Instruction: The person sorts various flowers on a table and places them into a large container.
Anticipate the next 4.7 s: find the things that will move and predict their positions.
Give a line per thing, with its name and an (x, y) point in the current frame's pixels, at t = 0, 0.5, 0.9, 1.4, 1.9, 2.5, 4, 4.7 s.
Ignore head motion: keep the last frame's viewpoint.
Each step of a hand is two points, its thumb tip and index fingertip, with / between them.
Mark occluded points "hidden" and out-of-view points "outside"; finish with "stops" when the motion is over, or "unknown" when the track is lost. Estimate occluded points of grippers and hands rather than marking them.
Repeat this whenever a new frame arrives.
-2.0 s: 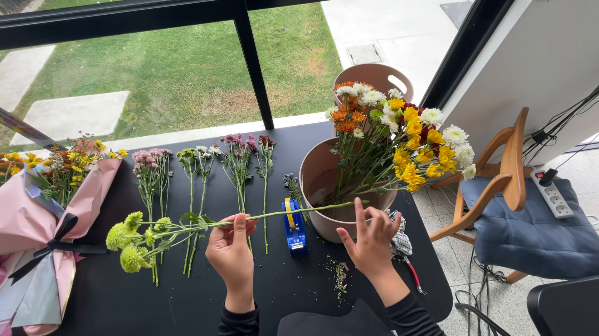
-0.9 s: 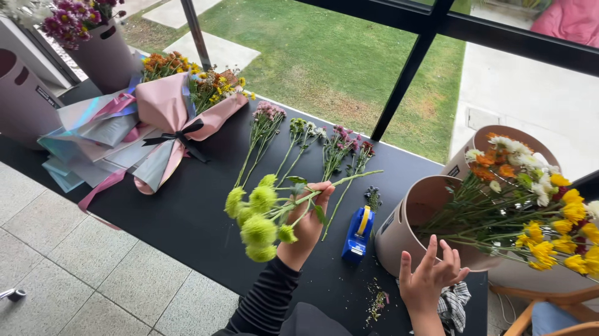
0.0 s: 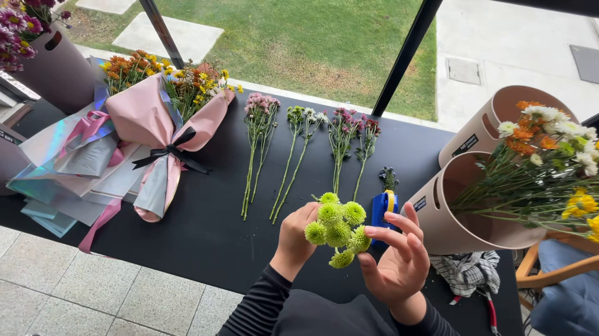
green pompom chrysanthemum stem: (335, 230) (302, 213) (278, 166) (286, 146) (283, 146) (281, 149) (283, 159) (283, 159)
left hand: (316, 213)/(324, 212) (284, 201)/(291, 201) (279, 181)/(276, 185) (272, 190)/(271, 187) (271, 212)/(271, 208) (271, 216)/(272, 212) (361, 205)/(364, 205) (482, 207)/(481, 193)
right hand: (365, 256)/(412, 238) (329, 228)/(350, 197) (285, 208)/(285, 198) (283, 175)/(282, 174) (280, 167)/(278, 170) (279, 168)/(282, 169) (376, 203)/(374, 197) (522, 246)/(519, 239)

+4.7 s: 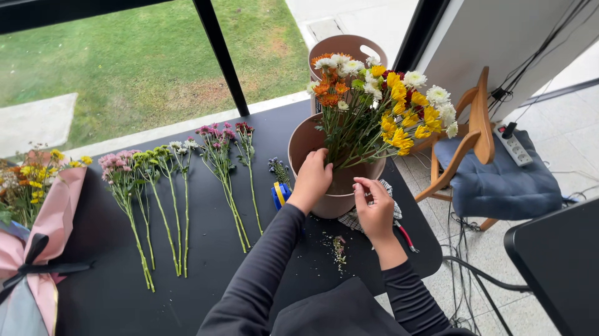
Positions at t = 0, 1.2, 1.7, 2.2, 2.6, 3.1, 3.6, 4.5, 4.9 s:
orange chrysanthemum stem: (333, 135) (332, 139) (334, 144) (336, 140) (326, 149) (325, 163) (322, 163) (315, 161) (301, 167)
white chrysanthemum stem: hidden hidden hidden (345, 134) (336, 136) (341, 137) (348, 137) (318, 131) (318, 131)
left hand: (330, 163)/(326, 151) (333, 158)/(328, 158) (333, 165)/(330, 163) (339, 158)/(333, 147) (329, 170)/(326, 168) (327, 178)/(325, 178) (328, 175)/(328, 174) (323, 175)/(324, 173) (320, 171)/(318, 169)
right hand: (360, 184)/(355, 180) (353, 181)/(347, 178) (354, 183)/(348, 180) (349, 179)/(348, 172) (338, 161)/(333, 158) (334, 162)/(345, 135) (343, 156)/(341, 147) (328, 163)/(338, 145) (341, 182)/(339, 165)

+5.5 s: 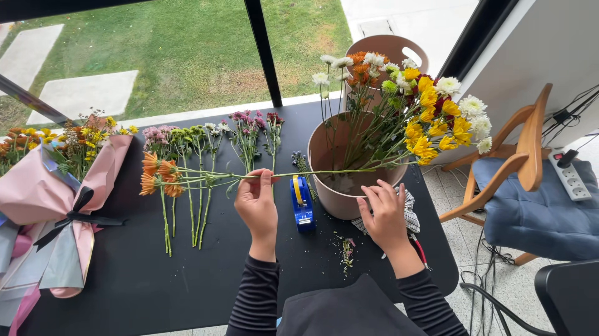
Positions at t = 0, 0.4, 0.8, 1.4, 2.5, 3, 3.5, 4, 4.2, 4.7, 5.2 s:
orange chrysanthemum stem: (245, 176) (245, 178) (242, 180) (238, 186) (241, 202) (183, 224) (213, 219) (235, 210) (235, 204) (172, 228) (145, 237)
left hand: (268, 172)/(267, 172) (266, 174)/(266, 174) (263, 175)/(263, 176) (271, 179)/(269, 174) (274, 196)/(270, 191) (214, 208)/(207, 204) (230, 230)/(227, 215) (235, 225)/(228, 215) (232, 240)/(229, 231) (192, 284)/(195, 274) (151, 291)/(155, 284)
right hand: (358, 200)/(363, 188) (348, 200)/(366, 173) (345, 202)/(358, 176) (348, 200)/(356, 183) (353, 196)/(354, 177) (343, 203)/(352, 181) (281, 256)/(276, 241) (260, 257)/(257, 254) (250, 250)/(248, 248) (185, 265)/(184, 264) (151, 273)/(154, 272)

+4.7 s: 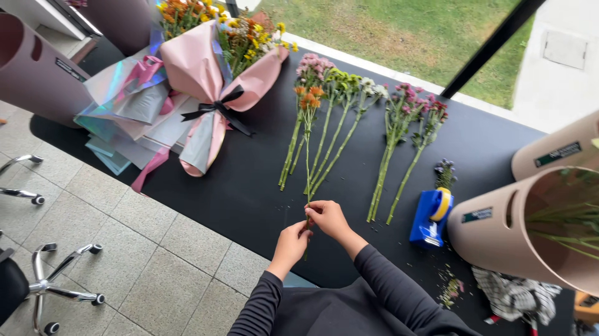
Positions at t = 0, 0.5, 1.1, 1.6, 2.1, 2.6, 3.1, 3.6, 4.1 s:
orange chrysanthemum stem: (308, 168) (269, 157) (268, 151) (265, 156) stops
white chrysanthemum stem: (592, 176) (592, 176) (592, 176) (592, 176) (592, 176) (592, 176) (551, 175) (552, 178) (579, 206)
left hand: (308, 231)/(311, 223) (259, 209)/(263, 204) (254, 193)/(254, 188) (286, 189)/(283, 179) (318, 195)/(318, 185) (438, 221)/(439, 202) (555, 208)/(509, 176) (539, 200)/(521, 192) (587, 232)/(577, 227)
right hand: (308, 210)/(305, 207) (262, 191)/(262, 191) (270, 184)/(273, 181) (314, 188)/(313, 184) (360, 192)/(358, 185) (544, 252)/(539, 244) (583, 290)/(579, 283) (582, 297)/(578, 291) (574, 301)/(575, 293)

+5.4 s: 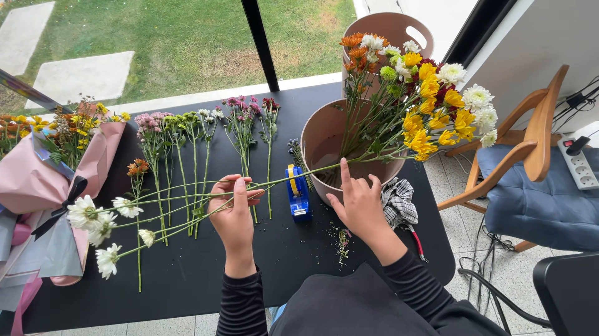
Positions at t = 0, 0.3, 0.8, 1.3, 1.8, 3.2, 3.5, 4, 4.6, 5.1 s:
white chrysanthemum stem: (220, 193) (225, 191) (224, 192) (229, 193) (228, 194) (241, 192) (245, 189) (237, 189) stops
left hand: (239, 181)/(240, 179) (245, 178)/(245, 177) (246, 179)/(248, 176) (253, 180)/(256, 178) (254, 181)/(255, 180) (263, 182)/(264, 180) (266, 178)/(269, 177) (270, 175)/(272, 173) (264, 178)/(267, 177) (265, 179)/(270, 178)

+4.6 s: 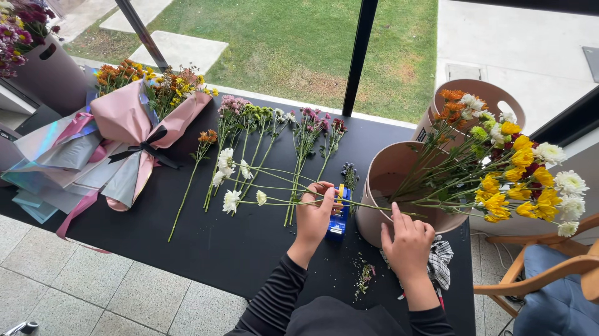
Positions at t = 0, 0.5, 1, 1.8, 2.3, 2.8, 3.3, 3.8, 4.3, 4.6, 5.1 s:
white chrysanthemum stem: (301, 191) (302, 192) (302, 192) (301, 192) (291, 191) (255, 201) (204, 170) (251, 162) (268, 163) (269, 164) (272, 167)
left hand: (331, 189)/(333, 189) (332, 190)/(335, 191) (332, 191)/(335, 191) (331, 191)/(333, 191) (320, 188)/(322, 187) (278, 193)/(281, 192) (229, 174)/(231, 175) (238, 201)/(235, 188) (231, 228)/(234, 221) (229, 224)/(234, 217) (232, 229)/(237, 221)
right hand: (386, 224)/(394, 205) (387, 224)/(394, 205) (387, 224)/(394, 207) (387, 226)/(398, 206) (382, 226)/(393, 207) (351, 220)/(352, 212) (284, 215)/(281, 210) (252, 213)/(253, 209) (258, 201)/(258, 199) (258, 197)/(259, 196) (259, 197)/(263, 195)

